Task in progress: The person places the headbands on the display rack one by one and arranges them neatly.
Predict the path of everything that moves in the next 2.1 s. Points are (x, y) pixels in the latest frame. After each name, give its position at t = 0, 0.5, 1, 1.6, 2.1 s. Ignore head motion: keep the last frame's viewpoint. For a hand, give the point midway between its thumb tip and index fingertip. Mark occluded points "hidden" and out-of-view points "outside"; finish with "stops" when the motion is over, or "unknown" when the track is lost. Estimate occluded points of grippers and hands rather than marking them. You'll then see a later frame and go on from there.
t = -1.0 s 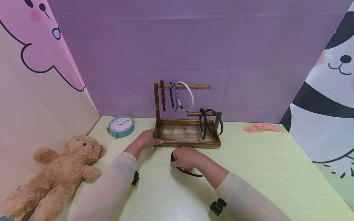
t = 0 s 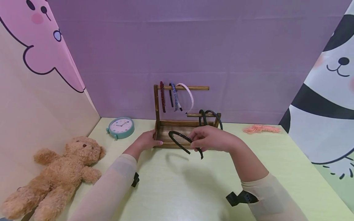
black toothed headband: (183, 136) (197, 99) (224, 65) (217, 70) hidden
right hand: (197, 142) (215, 116) (233, 95) (224, 91) unknown

